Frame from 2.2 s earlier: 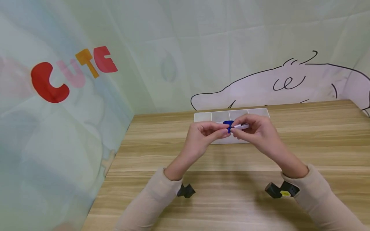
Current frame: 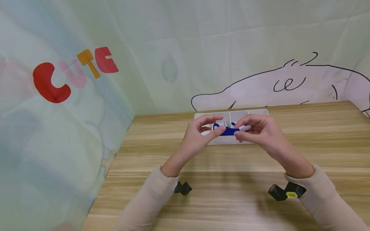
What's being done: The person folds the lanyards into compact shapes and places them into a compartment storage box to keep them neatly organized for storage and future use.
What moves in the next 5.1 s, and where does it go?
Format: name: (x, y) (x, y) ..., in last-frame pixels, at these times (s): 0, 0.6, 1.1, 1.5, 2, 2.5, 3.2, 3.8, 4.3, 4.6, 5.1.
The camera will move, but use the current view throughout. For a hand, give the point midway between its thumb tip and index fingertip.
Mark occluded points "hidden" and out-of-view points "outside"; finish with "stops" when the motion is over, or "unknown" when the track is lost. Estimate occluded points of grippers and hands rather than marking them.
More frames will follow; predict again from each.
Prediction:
left hand: (217, 123) (215, 127) (212, 128) (210, 130) (208, 129) (208, 130) (206, 128) (206, 127) (208, 128) (210, 129) (211, 128)
right hand: (228, 132) (231, 131) (235, 130) (237, 128) (239, 127) (237, 128) (232, 127) (233, 125) (234, 123) (232, 124) (228, 127)

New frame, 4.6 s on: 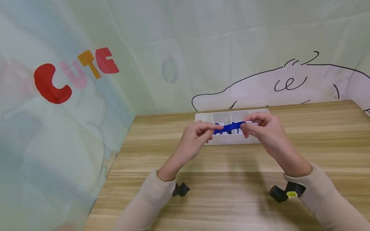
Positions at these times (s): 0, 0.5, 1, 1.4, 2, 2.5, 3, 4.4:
right hand: (233, 124) (229, 127) (226, 129) (222, 130) (220, 128) (218, 129) (220, 129) (227, 120)

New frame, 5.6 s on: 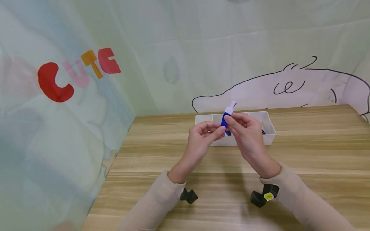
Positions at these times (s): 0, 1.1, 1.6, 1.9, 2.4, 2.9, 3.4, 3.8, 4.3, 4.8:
blue lanyard with white clip: (226, 119) (217, 118) (212, 117) (211, 118) (209, 120) (208, 122) (206, 123) (204, 125) (203, 130) (202, 133)
left hand: (215, 127) (190, 121) stops
right hand: (220, 116) (210, 113) (205, 113) (204, 113) (202, 116) (201, 118) (198, 120) (197, 122) (195, 127) (195, 126)

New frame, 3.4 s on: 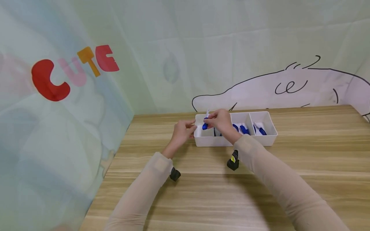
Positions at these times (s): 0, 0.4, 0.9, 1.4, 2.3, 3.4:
blue lanyard with white clip: (206, 123) (205, 125) (203, 130) (202, 133) (204, 133) hidden

